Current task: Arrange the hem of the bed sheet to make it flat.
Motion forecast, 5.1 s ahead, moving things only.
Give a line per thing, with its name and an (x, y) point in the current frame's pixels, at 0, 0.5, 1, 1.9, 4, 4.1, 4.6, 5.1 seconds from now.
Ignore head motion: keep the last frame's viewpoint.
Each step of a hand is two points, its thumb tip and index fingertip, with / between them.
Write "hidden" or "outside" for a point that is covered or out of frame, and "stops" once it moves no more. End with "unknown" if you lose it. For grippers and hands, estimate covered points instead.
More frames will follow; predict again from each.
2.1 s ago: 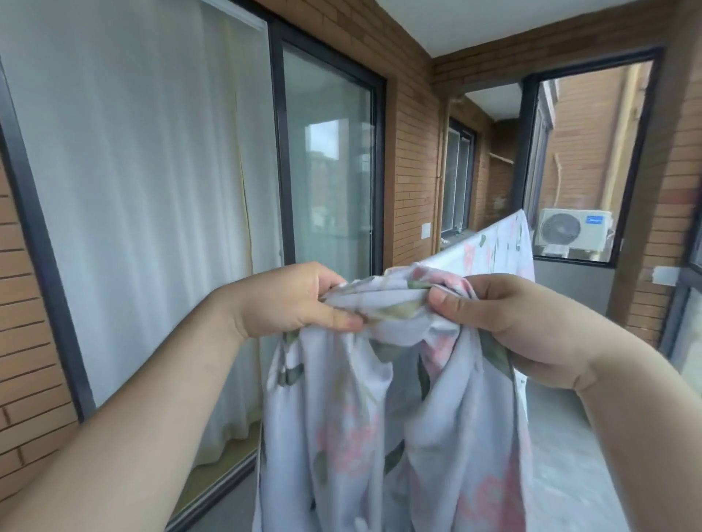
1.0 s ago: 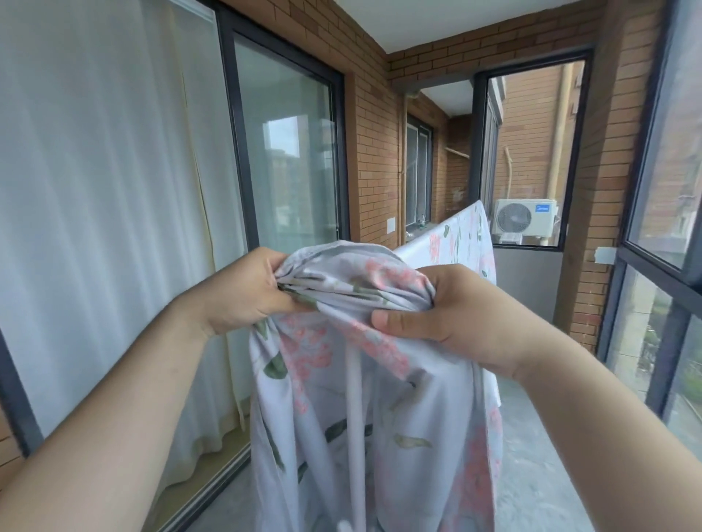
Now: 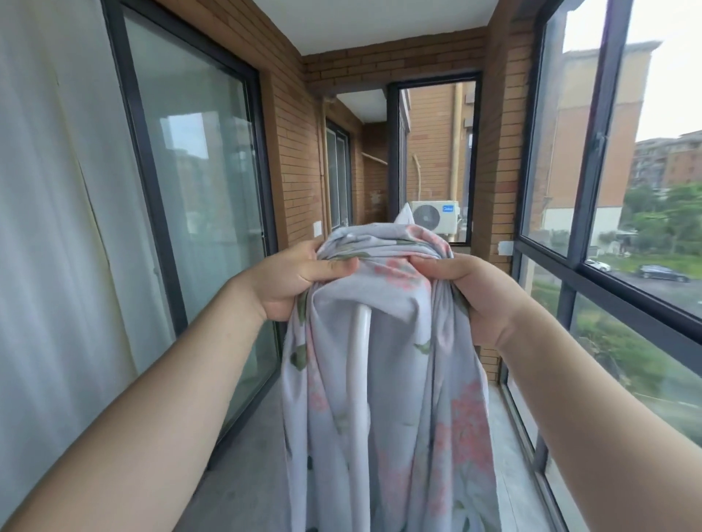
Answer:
white floral bed sheet: (386, 362) (398, 347) (387, 333) (395, 323) (372, 345) (356, 350) (351, 411) (350, 411)
left hand: (361, 269)/(377, 257) (352, 257)/(374, 273) (359, 247)/(364, 254) (379, 228)/(392, 243) (366, 305)/(366, 311) (339, 311)/(349, 319) (363, 348)/(360, 338) (323, 376)/(326, 381)
right hand: (406, 268)/(379, 262) (413, 260)/(387, 287) (411, 245)/(392, 271) (402, 242)/(398, 248) (387, 299)/(374, 295) (400, 305)/(380, 302) (376, 349)/(371, 366) (412, 406)/(406, 439)

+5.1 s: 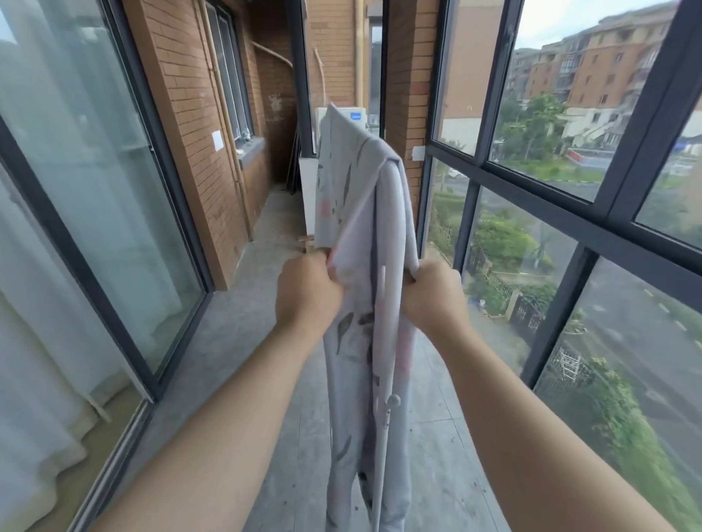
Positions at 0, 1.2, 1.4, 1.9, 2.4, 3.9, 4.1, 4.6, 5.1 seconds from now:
white floral bed sheet: (360, 285) (368, 312) (366, 324) (368, 370) (368, 425) (367, 445) (363, 433) (336, 395) (330, 161)
left hand: (327, 262)/(328, 267) (339, 408)/(340, 421) (351, 433)/(351, 442) (376, 498)/(369, 496) outside outside outside outside (464, 432)/(475, 436)
right hand: (413, 270)/(418, 293) (399, 412)/(406, 415) (401, 440)/(403, 446) (374, 498)/(389, 485) outside outside outside/(369, 524) outside (498, 433)/(488, 430)

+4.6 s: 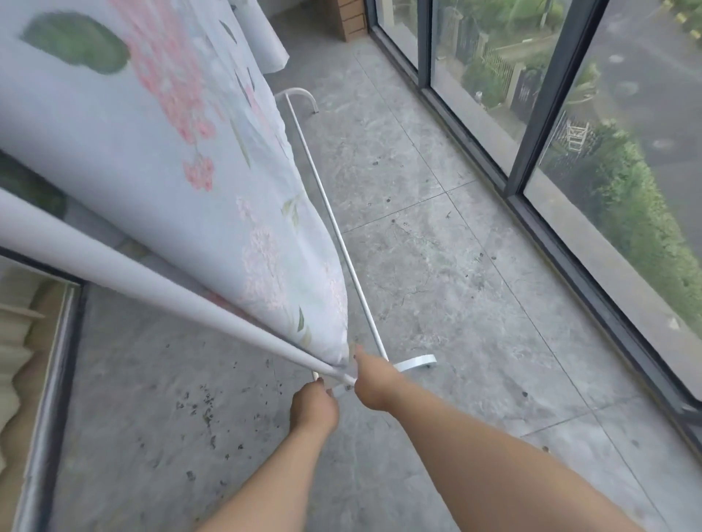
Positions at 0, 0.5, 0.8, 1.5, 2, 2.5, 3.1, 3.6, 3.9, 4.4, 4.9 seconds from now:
white floral bed sheet: (192, 165) outside outside outside outside outside outside outside outside outside outside
left hand: (326, 390)/(326, 394) (438, 64)/(473, 55) outside outside outside outside outside outside outside outside outside
right hand: (360, 380)/(357, 355) (548, 24)/(511, 57) outside outside outside outside outside outside outside outside outside

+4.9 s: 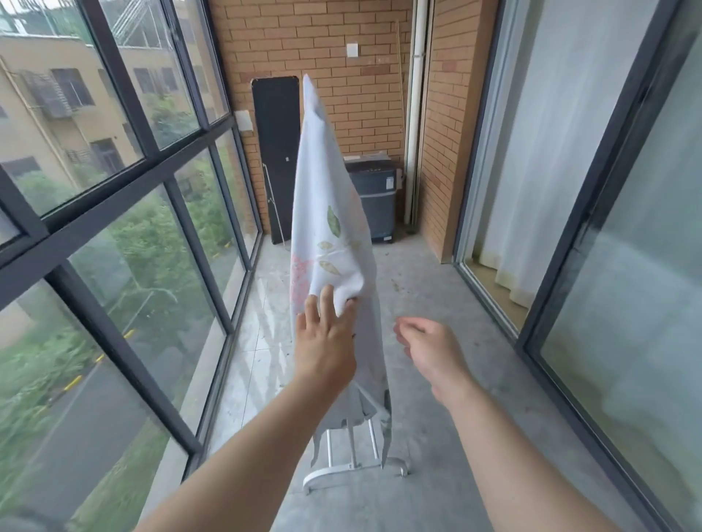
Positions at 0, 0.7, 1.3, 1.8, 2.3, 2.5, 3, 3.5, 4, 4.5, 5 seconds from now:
white floral bed sheet: (335, 263) (334, 275) (336, 294) (334, 302) (346, 279) (345, 281) (340, 260) (331, 206) (327, 189) (324, 188) (323, 179)
left hand: (340, 339)/(351, 293) (319, 324)/(322, 326) (277, 268)/(254, 226) (254, 216)/(276, 189) (274, 185)/(273, 178) (306, 208)/(290, 163) (276, 130)/(286, 144) (302, 98)/(299, 111) (301, 64)/(310, 88) (308, 98)/(309, 102) (302, 93)/(308, 89)
right hand: (401, 327)/(396, 338) (397, 341)/(388, 340) (360, 334)/(356, 314) (302, 276)/(334, 258) (413, 170)/(405, 173) (387, 172)/(387, 179) (377, 134)/(369, 148) (346, 91)/(334, 96) (345, 77)/(329, 82) (337, 103)/(332, 99) (327, 84)/(326, 90)

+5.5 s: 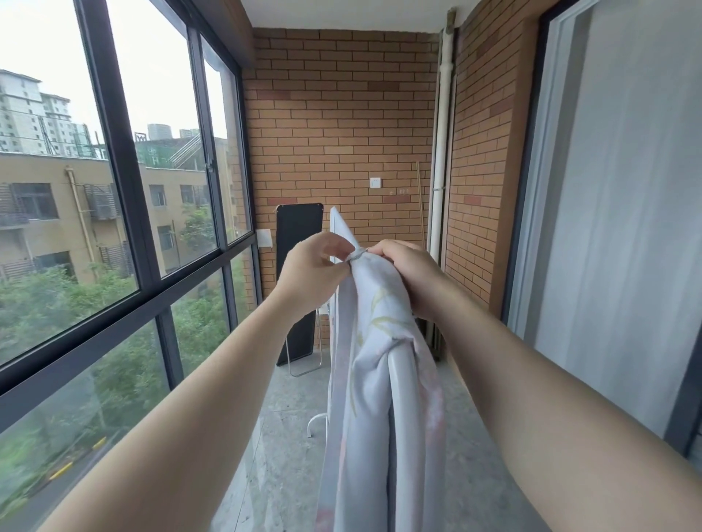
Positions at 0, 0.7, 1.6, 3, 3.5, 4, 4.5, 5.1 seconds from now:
white floral bed sheet: (375, 373) (374, 363) (372, 404) outside outside outside outside outside
left hand: (346, 265)/(352, 252) (363, 248)/(361, 258) (349, 294)/(341, 310) (345, 383)/(329, 311) (397, 365)/(405, 312) (393, 354)/(410, 342) (380, 359)/(387, 312) (337, 458)/(350, 497)
right hand: (368, 254)/(364, 266) (374, 259)/(377, 266) (381, 274)/(385, 278) (445, 388)/(450, 379) (447, 378)/(443, 354) (449, 353)/(442, 350) (430, 347)/(416, 325) (437, 453)/(437, 460)

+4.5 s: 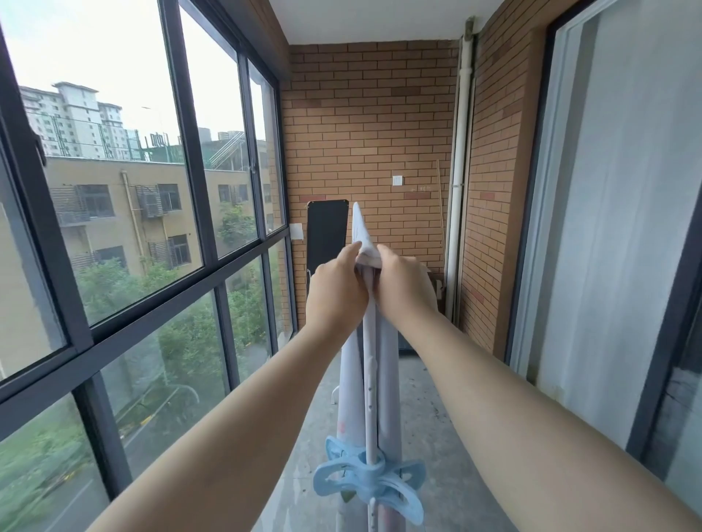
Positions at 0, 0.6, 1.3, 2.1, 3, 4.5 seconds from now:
white floral bed sheet: (367, 356) (369, 369) (364, 382) (364, 405) (363, 511) outside
left hand: (355, 262)/(361, 244) (339, 325)/(344, 338) (301, 388)/(306, 397) (301, 439)/(294, 445) outside outside
right hand: (380, 260)/(378, 253) (394, 330)/(397, 339) (426, 385)/(427, 400) (449, 470)/(456, 475) outside/(418, 527) outside

